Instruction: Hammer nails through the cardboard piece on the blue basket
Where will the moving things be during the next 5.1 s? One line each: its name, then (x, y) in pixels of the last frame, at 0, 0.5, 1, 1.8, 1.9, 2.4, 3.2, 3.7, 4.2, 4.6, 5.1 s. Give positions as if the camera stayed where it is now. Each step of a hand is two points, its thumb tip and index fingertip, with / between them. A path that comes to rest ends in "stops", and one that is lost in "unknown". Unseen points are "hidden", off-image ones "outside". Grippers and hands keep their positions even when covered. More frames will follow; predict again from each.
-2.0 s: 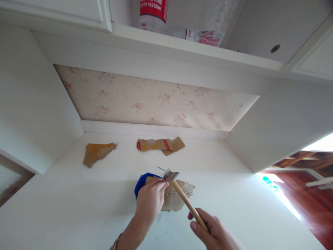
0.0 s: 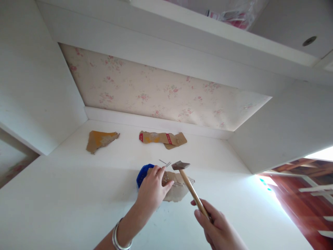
wooden-handled hammer: (194, 194) (203, 184) (201, 185) (206, 190) stops
thin metal nail: (162, 162) (162, 162) (162, 162) (162, 162) (164, 161) (172, 157) (170, 178) (170, 173) (169, 174) (169, 174) (173, 175)
left hand: (170, 180)/(167, 168) (162, 177)/(165, 174) (154, 187)/(158, 182) (156, 194)/(160, 191) (157, 194)/(160, 191) (158, 194)/(162, 191) (165, 195)/(169, 194) (163, 181)/(169, 175) (160, 181)/(167, 175) (159, 180)/(166, 174) (171, 180)/(173, 173)
right hand: (194, 206)/(192, 207) (203, 190)/(202, 187) (202, 188)/(200, 188) (163, 161)/(163, 157) (160, 162)/(159, 157) (174, 158)/(171, 156) (174, 179)/(169, 178) (173, 179)/(168, 173) (175, 178)/(170, 176) (174, 179)/(170, 177) (175, 180)/(168, 175)

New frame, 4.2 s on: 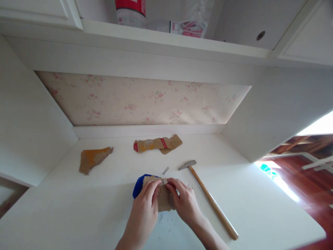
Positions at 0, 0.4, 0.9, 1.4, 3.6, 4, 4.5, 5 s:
wooden-handled hammer: (204, 190) (204, 190) (204, 190) (204, 190) hidden hidden hidden (187, 202)
left hand: (155, 191)/(162, 183) (155, 190)/(161, 182) (166, 188)/(168, 180) (165, 185)/(169, 185) (166, 186)/(169, 187) (165, 186)/(167, 190) (165, 187)/(168, 191) (166, 188)/(164, 179)

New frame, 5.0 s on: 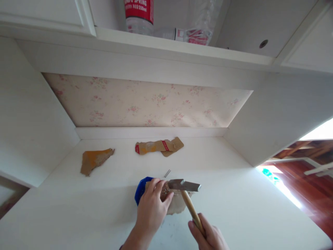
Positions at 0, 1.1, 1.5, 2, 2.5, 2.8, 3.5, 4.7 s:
wooden-handled hammer: (190, 206) (208, 188) (207, 187) (208, 194) stops
thin metal nail: (168, 174) (168, 174) (168, 174) (168, 174) (168, 174) (166, 173) hidden (156, 186)
left hand: (168, 192)/(166, 183) (163, 187)/(161, 181) (160, 192)/(162, 191) (157, 192)/(160, 191) (155, 196)/(158, 194) (154, 198)/(157, 195) (152, 201)/(155, 197) (157, 202)/(157, 191)
right hand: (188, 219)/(198, 233) (210, 197)/(209, 197) (208, 191)/(206, 192) (193, 175)/(191, 175) (168, 174)/(166, 170) (168, 176)/(166, 171) (162, 175)/(161, 170) (164, 183)/(162, 188)

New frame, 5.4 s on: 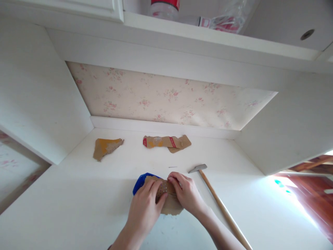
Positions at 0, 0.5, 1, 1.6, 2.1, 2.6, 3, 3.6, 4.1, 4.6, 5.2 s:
wooden-handled hammer: (214, 194) (214, 194) (214, 194) (214, 194) (214, 194) (214, 194) (214, 194) (214, 194) (214, 194) (213, 186) (190, 195)
thin metal nail: (168, 180) (168, 181) (169, 179) (168, 178) (174, 179) (176, 181) (170, 180) (174, 177) (171, 179) (171, 183) (171, 182)
left hand: (162, 193)/(164, 184) (162, 193)/(164, 185) (166, 187)/(168, 178) (165, 185)/(169, 177) (169, 181)/(173, 175) (168, 179)/(172, 173) (166, 188)/(169, 177) (171, 180)/(174, 176) (170, 179)/(173, 184) (170, 179)/(172, 186) (169, 179)/(173, 187)
right hand: (173, 178)/(169, 182) (172, 178)/(168, 182) (173, 178)/(169, 181) (173, 180)/(167, 181) (174, 181)/(167, 183) (173, 181)/(168, 185) (173, 180)/(170, 186) (174, 182)/(167, 182) (201, 177)/(201, 174) (212, 185)/(207, 188) (192, 205)/(187, 212)

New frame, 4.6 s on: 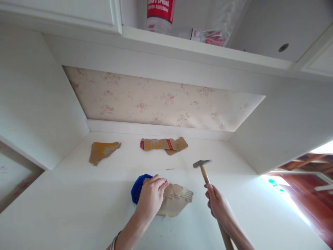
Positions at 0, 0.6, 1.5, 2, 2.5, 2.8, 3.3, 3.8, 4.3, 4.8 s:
wooden-handled hammer: (209, 185) (187, 195) (183, 197) (185, 197) (180, 199) (180, 198) (194, 192) (203, 186) (207, 195) (207, 195)
left hand: (167, 180)/(170, 187) (167, 180)/(170, 188) (166, 181)/(167, 191) (167, 184)/(168, 182) (166, 185)/(162, 170) (166, 185)/(162, 169) (166, 185)/(163, 170) (159, 183)/(164, 178) (151, 201)/(156, 193) (140, 194)/(147, 200)
right hand: (208, 185)/(203, 188) (188, 204)/(184, 212) (186, 208)/(183, 214) (187, 206)/(184, 213) (185, 209)/(183, 215) (185, 209)/(183, 214) (196, 198)/(194, 198) (204, 189)/(203, 190) (186, 170)/(184, 169) (167, 167)/(168, 164)

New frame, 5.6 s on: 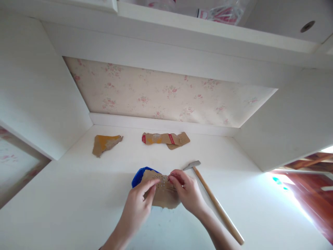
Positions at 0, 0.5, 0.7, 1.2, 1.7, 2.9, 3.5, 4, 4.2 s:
wooden-handled hammer: (210, 194) (210, 194) (210, 194) (210, 194) (210, 194) (187, 193) (185, 193) (189, 193) (182, 195)
left hand: (156, 187)/(160, 182) (158, 191)/(164, 190) (159, 190)/(164, 188) (164, 184)/(170, 171) (170, 177)/(174, 176) (170, 178)/(173, 186) (170, 178)/(172, 186) (168, 178)/(172, 182) (169, 180)/(169, 181)
right hand: (172, 176)/(171, 178) (170, 176)/(168, 180) (170, 177)/(167, 181) (171, 178)/(166, 177) (172, 179)/(171, 174) (184, 199)/(190, 214) (183, 202)/(188, 214) (183, 201)/(187, 213) (179, 202)/(187, 215)

